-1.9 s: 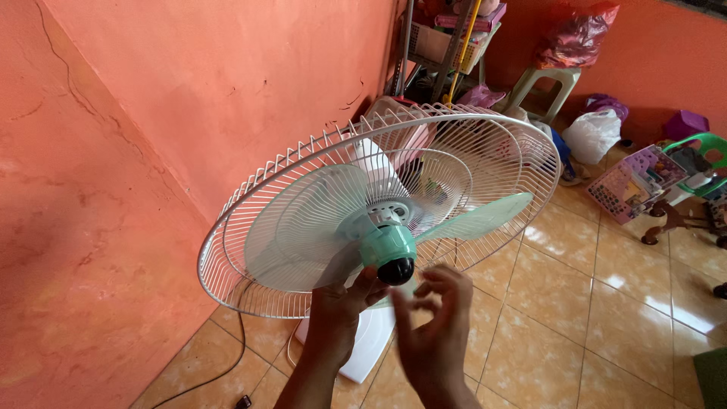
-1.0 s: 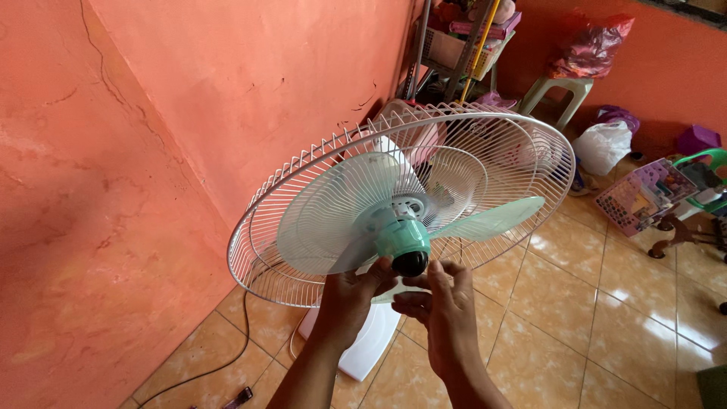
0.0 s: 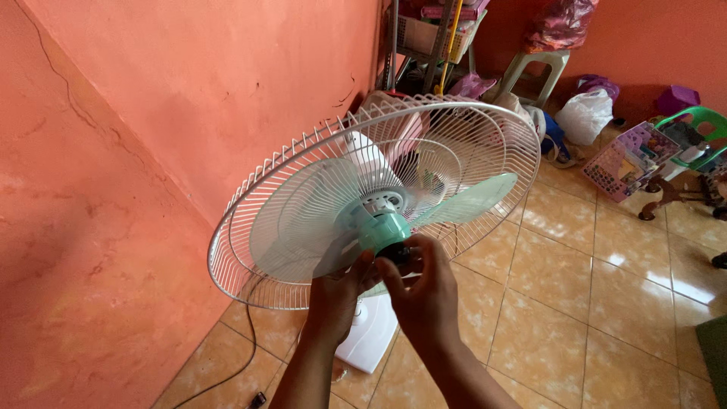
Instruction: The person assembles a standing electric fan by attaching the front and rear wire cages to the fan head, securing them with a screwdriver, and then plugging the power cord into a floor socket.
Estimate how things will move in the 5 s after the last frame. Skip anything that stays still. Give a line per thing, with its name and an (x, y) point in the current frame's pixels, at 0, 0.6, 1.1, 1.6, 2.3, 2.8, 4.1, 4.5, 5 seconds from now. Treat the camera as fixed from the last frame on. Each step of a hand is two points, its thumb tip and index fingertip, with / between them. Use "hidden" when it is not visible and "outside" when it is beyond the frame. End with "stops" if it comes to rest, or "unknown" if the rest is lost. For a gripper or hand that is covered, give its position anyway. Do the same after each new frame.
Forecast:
right hand: (382, 261)/(407, 242) (407, 258)/(411, 258) (381, 276)/(384, 260) (380, 261)/(412, 256) (386, 262)/(413, 246) (404, 265)/(420, 262) (380, 276)/(396, 264) (408, 241)/(380, 267) (388, 248)/(385, 270)

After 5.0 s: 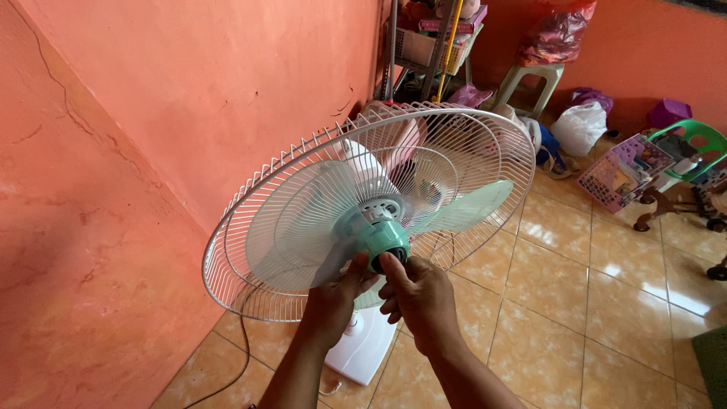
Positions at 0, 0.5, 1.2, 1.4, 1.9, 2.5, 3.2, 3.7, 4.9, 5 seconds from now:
black fan blade cap: (390, 259) (398, 262) (389, 242) (389, 242) (389, 242) (389, 242) (389, 242) (389, 242) hidden hidden
translucent green fan blade: (383, 237) (387, 239) (382, 220) (382, 220) (382, 220) (382, 220) (382, 220) (382, 220) hidden hidden
left hand: (361, 255)/(366, 246) (365, 256)/(370, 246) (318, 313)/(288, 290) (324, 305)/(284, 285) (344, 291)/(279, 276) (224, 286)/(174, 286) (311, 232)/(216, 258) (328, 238)/(237, 229) outside outside
right hand: (386, 256)/(383, 278) (380, 264)/(397, 281) (421, 339)/(420, 302) (421, 366)/(418, 348) (500, 282)/(488, 270) (564, 169)/(543, 126) (533, 170)/(508, 158) (566, 168)/(539, 139) outside outside

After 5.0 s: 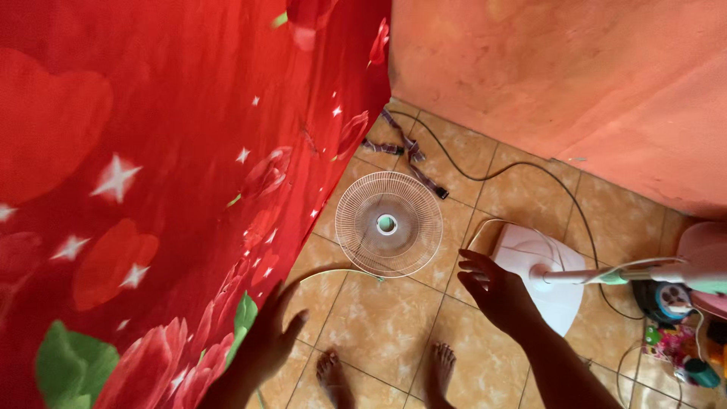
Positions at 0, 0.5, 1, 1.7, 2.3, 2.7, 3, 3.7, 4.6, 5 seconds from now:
mint green cage rim ring: (312, 335) (312, 335) (312, 335) (330, 362) (331, 360) (354, 346) (394, 326) (411, 363) (452, 318) (454, 313)
left hand: (306, 314)/(295, 282) (357, 293)/(346, 280) (355, 336)/(345, 326) outside (378, 384)/(373, 379) (380, 354)/(372, 343) (392, 346)/(384, 326) (413, 337)/(410, 321) (430, 310)/(438, 302) (437, 309)/(442, 300)
right hand: (461, 276)/(462, 250) (457, 254)/(458, 247) (402, 285)/(400, 280) (385, 288)/(379, 281) (384, 306)/(380, 301) (396, 300)/(388, 290) (404, 304)/(394, 294) (414, 307)/(400, 298) (456, 297)/(444, 288) (460, 307)/(449, 299)

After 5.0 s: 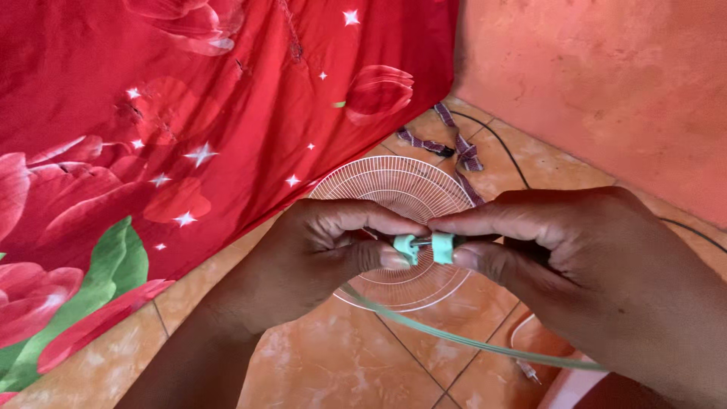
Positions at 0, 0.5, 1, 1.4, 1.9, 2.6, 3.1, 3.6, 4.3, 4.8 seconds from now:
mint green cage rim ring: (454, 312) (429, 390) (366, 406) (370, 373) (412, 395) outside outside outside outside outside
left hand: (396, 258)/(418, 236) (398, 327)/(424, 300) (385, 381)/(442, 370) (413, 366)/(448, 357) (454, 395)/(485, 388) outside outside outside outside outside
right hand: (464, 254)/(434, 226) (463, 329)/(468, 309) (449, 365)/(481, 333) (601, 342)/(607, 317) outside outside outside outside outside outside

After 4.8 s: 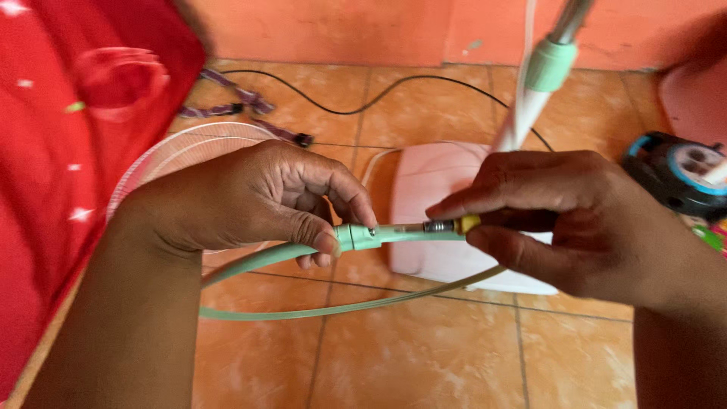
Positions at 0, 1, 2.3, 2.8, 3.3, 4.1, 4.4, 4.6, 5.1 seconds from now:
mint green cage rim ring: (346, 273) (299, 317) (290, 349) (344, 364) (351, 369) (367, 367) (359, 359) (361, 350) (364, 351)
small yellow-handled screwdriver: (460, 225) (402, 236) (475, 219) (508, 277) (495, 265) (472, 276) (474, 300) (477, 272) (480, 251)
left hand: (341, 249)/(367, 230) (251, 286)/(293, 247) (321, 275)/(367, 239) (350, 259)/(386, 239) (339, 253)/(367, 239) (358, 251)/(384, 239) (361, 244)/(382, 233) (356, 251)/(386, 237) (352, 236)/(377, 224)
right hand: (475, 244)/(441, 223) (423, 267)/(366, 235) (478, 227)/(461, 192) (528, 228)/(526, 183) (498, 265)/(494, 220) (510, 231)/(512, 208) (500, 253)/(524, 211) (505, 239)/(508, 210) (506, 234)/(515, 196)

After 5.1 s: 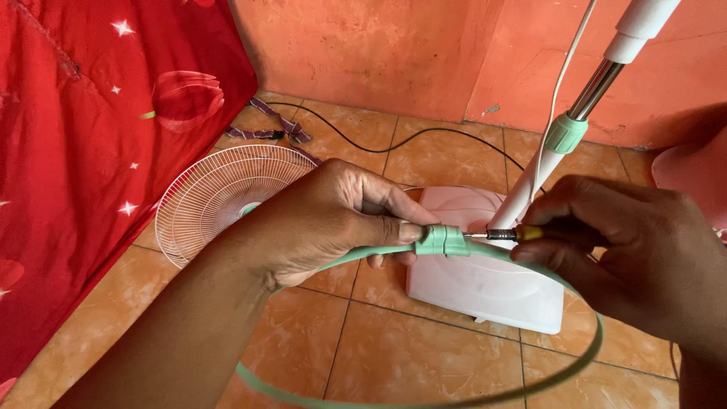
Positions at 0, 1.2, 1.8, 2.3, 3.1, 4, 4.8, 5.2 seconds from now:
mint green cage rim ring: (415, 326) (425, 324) (428, 326) (459, 331) (499, 343) (450, 289) (438, 261) (440, 262)
small yellow-handled screwdriver: (523, 233) (529, 237) (532, 238) (544, 257) (593, 258) (549, 236) (565, 247) (546, 235)
left hand: (414, 237)/(431, 233) (418, 239)/(434, 231) (428, 233)/(446, 225) (455, 251)/(480, 242) (536, 299)/(541, 265) (485, 250)/(497, 221) (488, 251)/(495, 220) (485, 243)/(496, 213)
right hand: (525, 253)/(533, 225) (529, 254)/(555, 229) (534, 268)/(547, 232) (563, 262)/(556, 261) (614, 245)/(597, 258) (563, 246)/(561, 234) (555, 270)/(579, 240) (541, 260)/(556, 230)

